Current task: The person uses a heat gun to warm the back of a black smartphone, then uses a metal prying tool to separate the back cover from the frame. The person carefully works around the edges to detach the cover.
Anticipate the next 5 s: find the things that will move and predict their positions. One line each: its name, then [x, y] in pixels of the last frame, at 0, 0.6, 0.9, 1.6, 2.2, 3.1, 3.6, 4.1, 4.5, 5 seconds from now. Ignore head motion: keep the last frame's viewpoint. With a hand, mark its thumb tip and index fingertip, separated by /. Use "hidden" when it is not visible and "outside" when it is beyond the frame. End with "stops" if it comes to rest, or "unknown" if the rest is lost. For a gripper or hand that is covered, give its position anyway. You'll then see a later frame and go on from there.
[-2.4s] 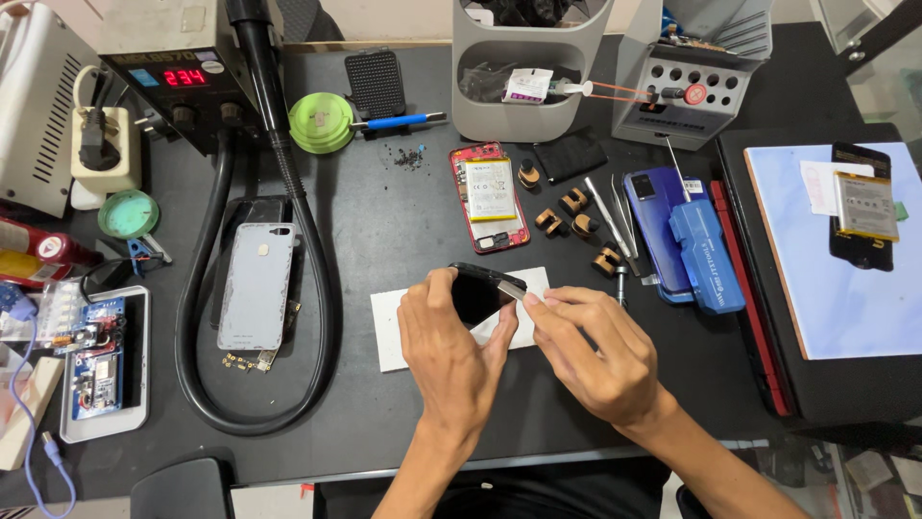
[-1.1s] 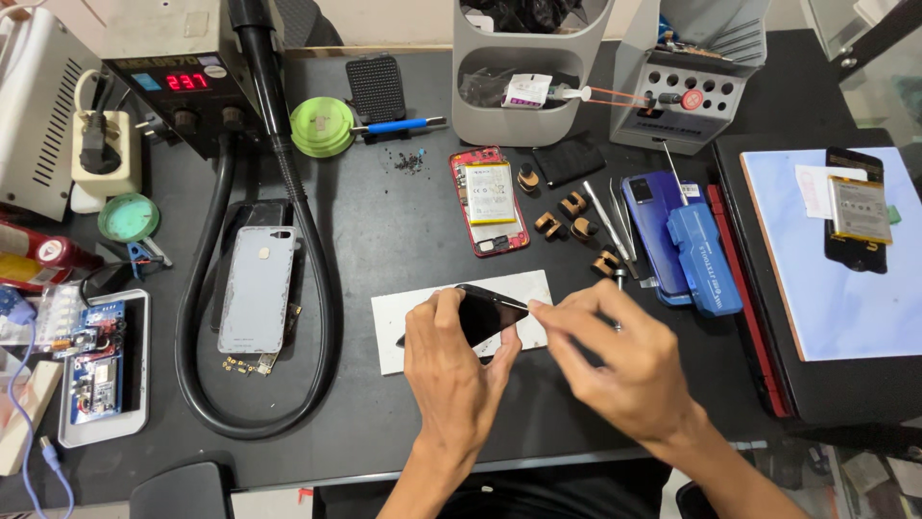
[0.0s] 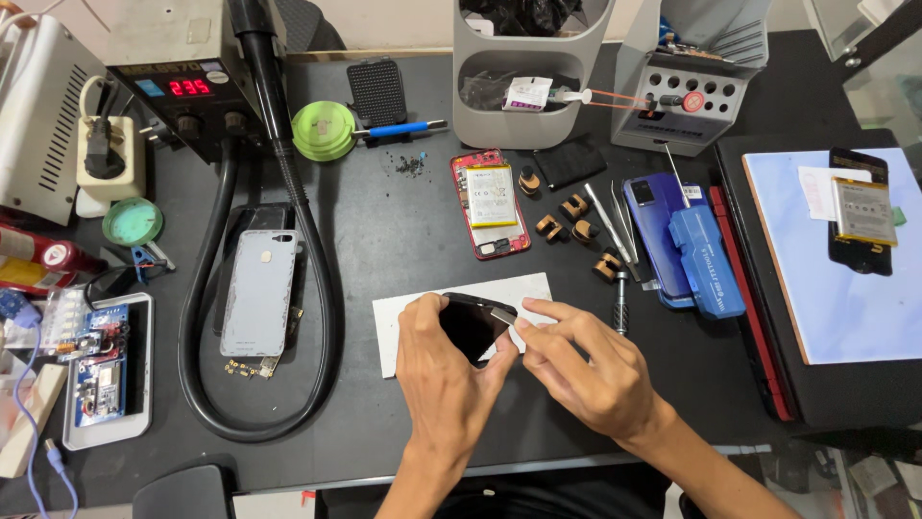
black smartphone: [473, 326] [467, 319] [467, 321] [467, 335] [469, 338] [462, 348] [469, 354] [468, 350] [473, 350] [476, 352]
thin flat metal prying blade: [504, 316] [494, 312] [494, 311] [505, 326] [503, 329] [493, 346] [488, 342] [489, 335] [495, 334] [505, 341]
left hand: [501, 330]/[441, 293] [487, 337]/[445, 280] [488, 340]/[446, 280] [486, 345]/[445, 296] [486, 347]/[445, 304] [503, 358]/[428, 318] [506, 366]/[441, 326] [511, 359]/[439, 313] [509, 363]/[443, 313] [508, 370]/[450, 317]
right hand: [527, 342]/[526, 328] [515, 342]/[509, 317] [512, 342]/[505, 313] [535, 348]/[521, 323] [534, 358]/[522, 330] [522, 372]/[519, 349] [514, 363]/[515, 342] [523, 349]/[519, 331] [531, 355]/[523, 333] [534, 358]/[525, 333]

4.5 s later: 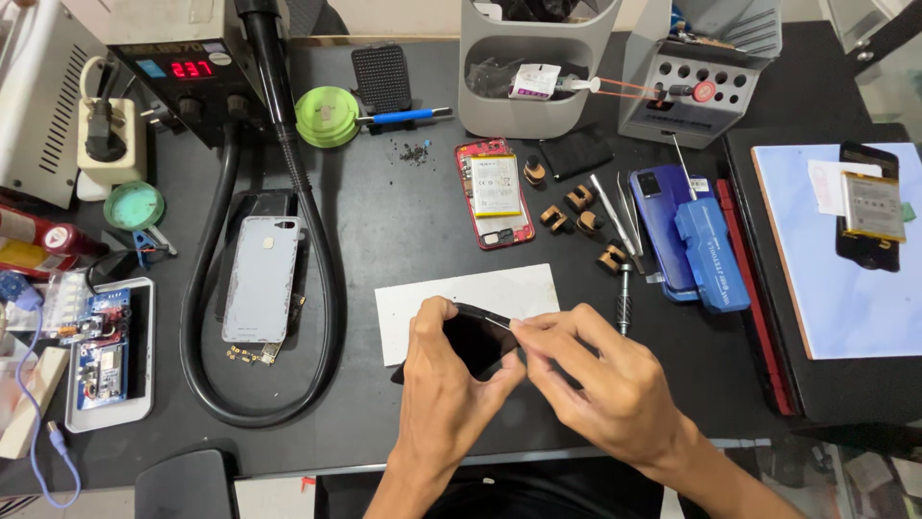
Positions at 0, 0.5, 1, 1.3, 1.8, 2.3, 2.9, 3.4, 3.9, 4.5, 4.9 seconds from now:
black smartphone: [475, 340] [478, 342] [446, 330] [459, 337] [473, 360] [459, 445] [458, 450] [467, 385] [484, 397] stops
thin flat metal prying blade: [500, 323] [511, 332] [617, 250] [562, 283] stops
curved metal tweezers: [630, 211] [630, 211] [630, 211] [630, 211] [630, 211] [623, 195] [621, 188] [587, 254] [522, 378] [516, 368] [511, 372]
left hand: [510, 354]/[446, 303] [509, 361]/[452, 307] [473, 344]/[413, 289] [490, 351]/[430, 294] [506, 390]/[451, 313] [398, 440]/[500, 368] [408, 450]/[495, 366] [511, 403]/[426, 334] [529, 436]/[442, 366] [528, 425]/[446, 354] [529, 421]/[444, 358]
right hand: [533, 346]/[526, 323] [537, 350]/[528, 324] [613, 272]/[613, 254] [566, 284]/[570, 278] [627, 236]/[630, 228] [631, 223]/[633, 215] [632, 211]/[639, 189] [573, 323]/[550, 311] [550, 379]/[538, 378] [553, 368]/[542, 369] [551, 372]/[539, 369]

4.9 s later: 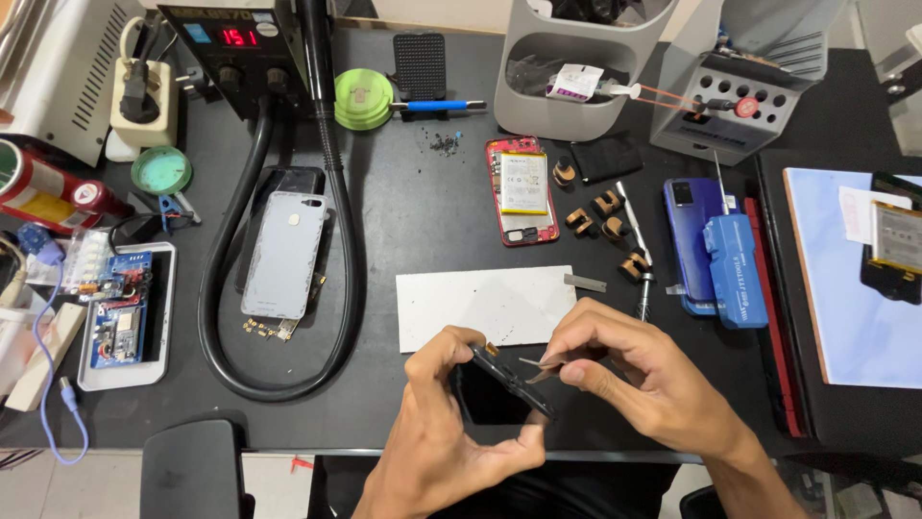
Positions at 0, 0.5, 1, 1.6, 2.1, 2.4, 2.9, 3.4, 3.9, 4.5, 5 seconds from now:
black smartphone: [500, 389] [501, 392] [505, 389] [497, 363] [499, 351] [499, 355] [514, 349] [519, 330] [484, 251] [467, 265] [476, 275]
thin flat metal prying blade: [585, 283] [585, 283] [585, 283] [585, 283] [585, 283] [585, 283] [585, 283] [585, 283] [585, 283] [583, 283] [533, 271]
curved metal tweezers: [550, 368] [550, 373] [551, 370] [542, 342] [541, 328] [542, 328] [590, 337] [639, 312] [617, 241] [587, 249] [587, 249]
left hand: [538, 421]/[462, 350] [535, 426]/[461, 350] [536, 425]/[468, 344] [524, 387]/[468, 316] [524, 373]/[481, 313] [523, 374]/[491, 316] [530, 373]/[511, 316] [531, 369]/[528, 310] [498, 290]/[499, 223] [481, 300]/[471, 248] [491, 306]/[485, 257]
right hand: [566, 374]/[553, 370] [559, 385]/[550, 379] [556, 385]/[542, 379] [537, 352]/[527, 345] [534, 340]/[524, 335] [533, 341]/[526, 334] [560, 342]/[560, 321] [609, 331]/[593, 308] [599, 265]/[609, 256] [590, 289]/[595, 279] [566, 298]/[558, 276]

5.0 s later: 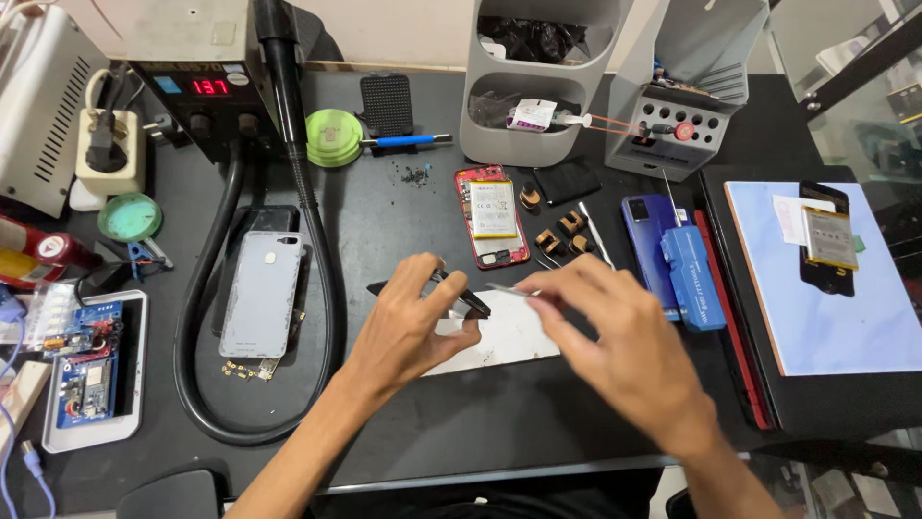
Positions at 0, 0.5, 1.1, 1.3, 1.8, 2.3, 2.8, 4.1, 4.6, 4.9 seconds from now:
black smartphone: [454, 298] [461, 301] [459, 301] [460, 301] [462, 304] [462, 306] [465, 311] [453, 300] [415, 261] [410, 263]
thin flat metal prying blade: [507, 290] [494, 299] [485, 302] [487, 303] [490, 307] [490, 303] [488, 307] [490, 295] [438, 256] [421, 249]
left hand: [470, 327]/[461, 280] [471, 328]/[462, 279] [469, 326]/[459, 276] [468, 324]/[461, 277] [470, 333]/[462, 283] [471, 329]/[460, 279] [482, 328]/[458, 280] [477, 325]/[462, 282] [446, 273]/[406, 243] [444, 274]/[403, 238]
right hand: [540, 314]/[531, 293] [518, 325]/[510, 299] [507, 326]/[502, 301] [512, 331]/[497, 298] [520, 337]/[501, 308] [520, 337]/[503, 308] [508, 323]/[498, 298] [507, 314]/[496, 290] [457, 270]/[449, 249] [446, 264]/[442, 248]

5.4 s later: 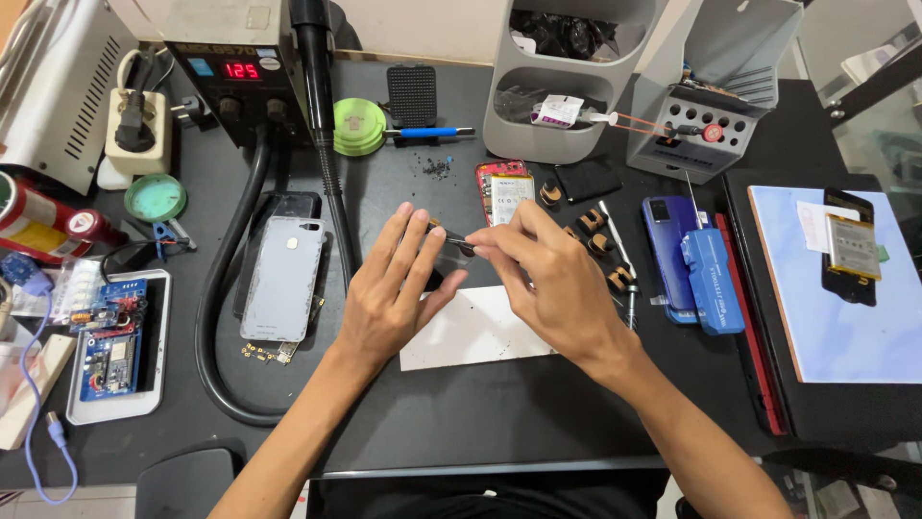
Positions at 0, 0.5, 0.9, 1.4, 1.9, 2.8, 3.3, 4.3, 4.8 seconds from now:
black smartphone: [442, 251] [430, 253] [430, 259] [416, 262] [414, 259] [450, 274] [444, 271] [448, 269] [443, 260]
thin flat metal prying blade: [460, 242] [455, 242] [449, 251] [513, 286] [517, 308] stops
silver pen-shaped craft knife: [617, 238] [617, 238] [617, 238] [617, 238] [617, 238] [633, 200] [611, 232] [536, 310] [551, 272]
left hand: [455, 270]/[437, 230] [452, 265]/[432, 234] [452, 269]/[427, 242] [452, 272]/[408, 233] [441, 263]/[404, 234] [480, 283]/[457, 270] [473, 276]/[449, 263] [477, 284]/[457, 264] [467, 274]/[441, 243]
right hand: [485, 255]/[474, 237] [477, 248]/[468, 232] [473, 256]/[464, 241] [524, 289]/[522, 279] [585, 259]/[590, 255] [643, 222]/[648, 207] [569, 257]/[591, 234] [515, 301]/[518, 296] [509, 276]/[523, 266]

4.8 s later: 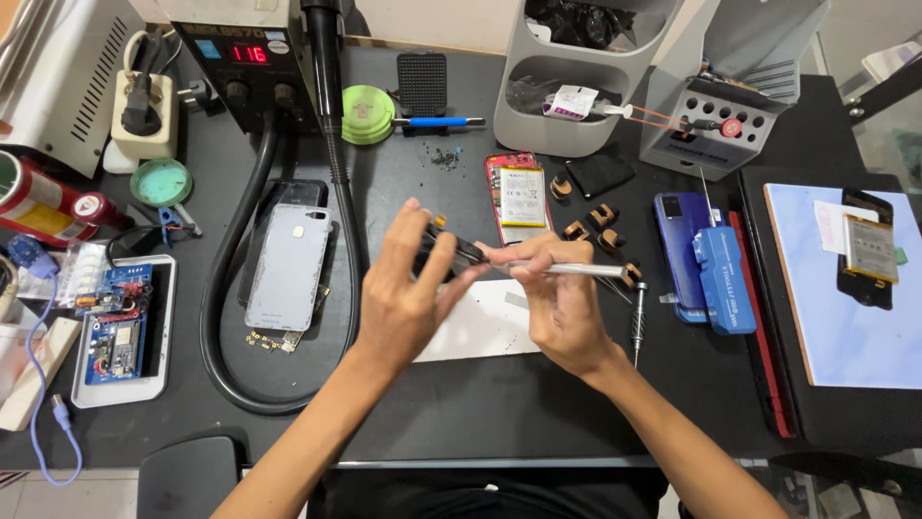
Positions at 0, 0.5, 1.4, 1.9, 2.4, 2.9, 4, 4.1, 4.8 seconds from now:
black smartphone: [449, 252] [431, 246] [419, 260] [421, 247] [420, 251] [424, 251] [481, 279] [483, 278] [495, 295]
silver pen-shaped craft knife: [565, 268] [535, 287] hidden hidden hidden [536, 307] [604, 299] [600, 307] [579, 263]
left hand: [474, 267]/[448, 236] [417, 255]/[423, 217] [389, 267]/[402, 237] [416, 259]/[406, 229] [447, 254]/[413, 225] [456, 265]/[404, 228] [502, 315]/[472, 262] [503, 316]/[473, 262] [512, 333]/[497, 285]
right hand: [516, 270]/[531, 261] [488, 276]/[481, 261] [480, 313]/[459, 269] [478, 309]/[461, 274] [475, 310]/[460, 282] [504, 310]/[494, 286] [530, 296]/[530, 284] [531, 300]/[529, 288] [529, 280]/[523, 264]

